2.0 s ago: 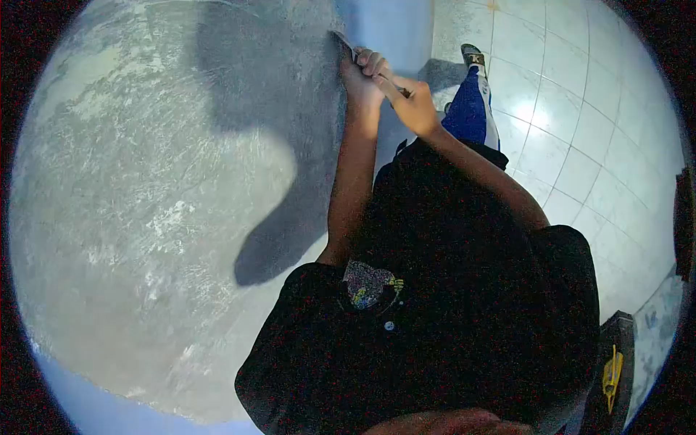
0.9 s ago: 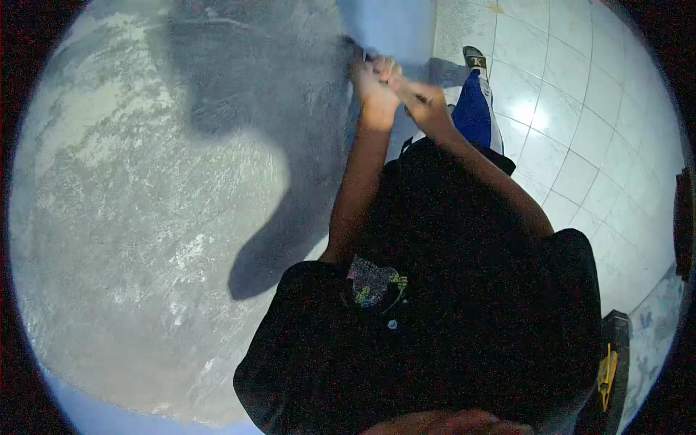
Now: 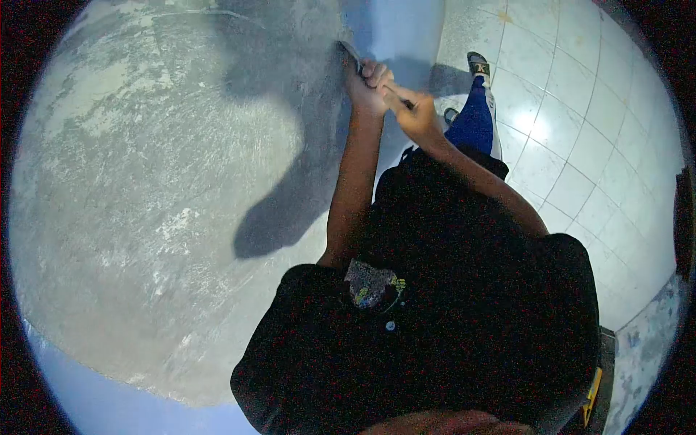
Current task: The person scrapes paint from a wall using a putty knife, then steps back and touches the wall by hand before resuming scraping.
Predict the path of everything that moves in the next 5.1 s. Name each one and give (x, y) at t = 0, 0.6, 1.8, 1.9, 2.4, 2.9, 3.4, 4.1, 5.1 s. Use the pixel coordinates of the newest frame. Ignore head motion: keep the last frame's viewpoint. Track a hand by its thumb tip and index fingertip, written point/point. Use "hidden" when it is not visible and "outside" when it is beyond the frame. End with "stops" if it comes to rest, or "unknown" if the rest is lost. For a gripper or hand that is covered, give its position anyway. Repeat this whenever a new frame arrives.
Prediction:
metal putty knife with dark handle: (364, 71) (365, 63) (365, 73) (364, 73) (367, 49) (366, 73) (367, 74) (367, 67) (368, 48)
left hand: (346, 48)/(360, 63) (343, 50)/(358, 61) (349, 60)/(362, 66) (348, 58)/(363, 65) (351, 34)/(361, 42) (350, 59)/(363, 67) (348, 58)/(365, 67) (357, 51)/(365, 61) (352, 29)/(360, 39)
right hand: (387, 90)/(386, 81) (385, 87)/(384, 83) (385, 98)/(383, 87) (386, 98)/(385, 85) (386, 72)/(385, 65) (388, 99)/(386, 88) (389, 97)/(388, 85) (387, 93)/(386, 82) (384, 69)/(383, 61)

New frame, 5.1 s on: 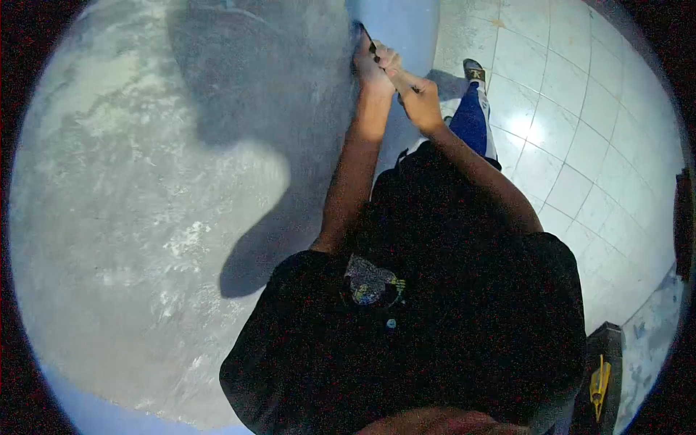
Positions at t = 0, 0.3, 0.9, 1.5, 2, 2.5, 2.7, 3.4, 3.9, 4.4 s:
metal putty knife with dark handle: (376, 55) (377, 75) (377, 81) (377, 78) (376, 88) (378, 86) (374, 79) (377, 91) stops
left hand: (358, 36)/(368, 47) (366, 65)/(374, 70) (361, 66)/(373, 78) (358, 57)/(370, 67) (360, 71)/(369, 81) (357, 64)/(374, 75) (356, 59)/(366, 73) (358, 67)/(371, 77) (356, 64)/(371, 75) (361, 69)/(371, 67)
right hand: (393, 76)/(392, 68) (397, 102)/(395, 91) (396, 106)/(392, 95) (395, 99)/(393, 91) (394, 112)/(392, 103) (397, 103)/(394, 105) (386, 98)/(389, 110) (394, 107)/(391, 113) (395, 100)/(394, 110) (392, 106)/(393, 115)

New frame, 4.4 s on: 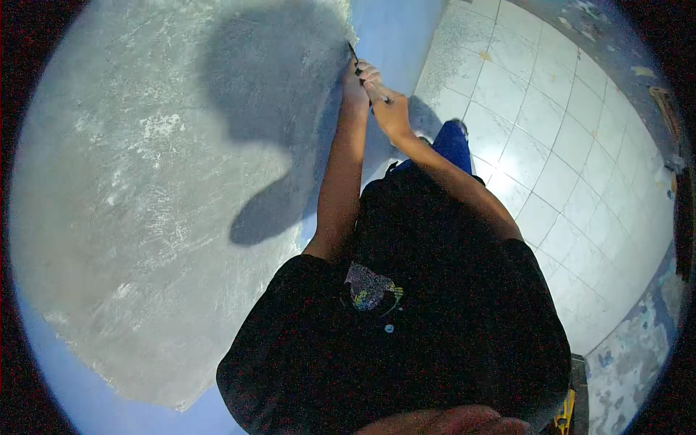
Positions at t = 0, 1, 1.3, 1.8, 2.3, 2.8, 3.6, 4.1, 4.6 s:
left hand: (349, 59)/(358, 57) (348, 53)/(358, 65) (350, 53)/(360, 63) (354, 46)/(368, 56) (350, 53)/(360, 64) (351, 55)/(359, 66) (353, 49)/(367, 60) stops
right hand: (370, 87)/(370, 97) (369, 92)/(369, 91) (370, 89)/(363, 99) (380, 70)/(378, 92) (373, 86)/(369, 91) (376, 88)/(371, 92) (379, 83)/(376, 95) (381, 82)/(380, 87) (380, 83)/(379, 88)

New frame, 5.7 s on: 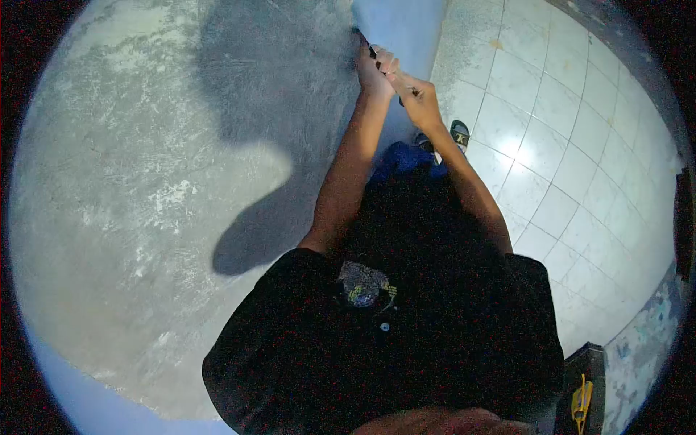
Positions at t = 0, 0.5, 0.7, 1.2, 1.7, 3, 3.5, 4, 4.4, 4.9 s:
metal putty knife with dark handle: (377, 63) (378, 66) (372, 66) (372, 70) (373, 70) (374, 78) (376, 79) (376, 75) (385, 64) (385, 72)
right hand: (393, 83)/(391, 80) (396, 87)/(393, 82) (392, 87)/(388, 82) (393, 89)/(389, 86) (395, 86)/(391, 83) (393, 98)/(389, 92) (396, 97)/(391, 96) (395, 88)/(390, 87) (403, 92)/(394, 85) (400, 86)/(395, 97)

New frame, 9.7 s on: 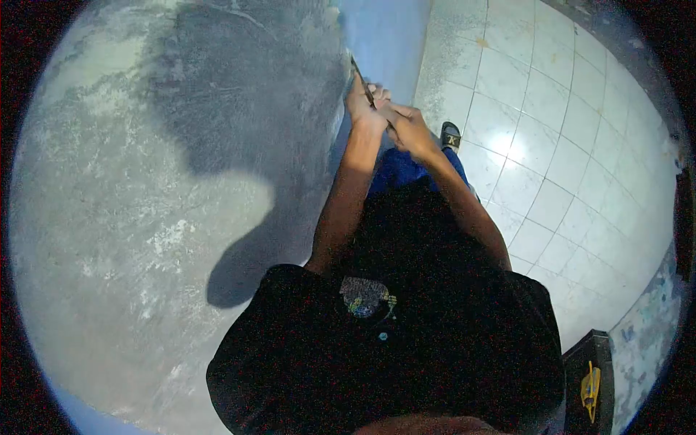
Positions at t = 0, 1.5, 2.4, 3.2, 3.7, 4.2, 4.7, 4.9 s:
metal putty knife with dark handle: (369, 95) (369, 101) (372, 14) (455, 113) (546, 239) (540, 182) (589, 232) (578, 202)
left hand: (354, 66)/(366, 82) (353, 68)/(366, 80) (383, 228)/(385, 226) (369, 203)/(375, 198) (418, 272)/(425, 272) (433, 212)/(438, 209) (468, 283)/(474, 292) (469, 255)/(472, 256)
right hand: (386, 99)/(384, 117) (383, 103)/(382, 118) (384, 41)/(385, 25) (454, 128)/(459, 127) (541, 237)/(540, 243) (540, 194)/(542, 193) (590, 230)/(588, 234) (575, 202)/(576, 207)

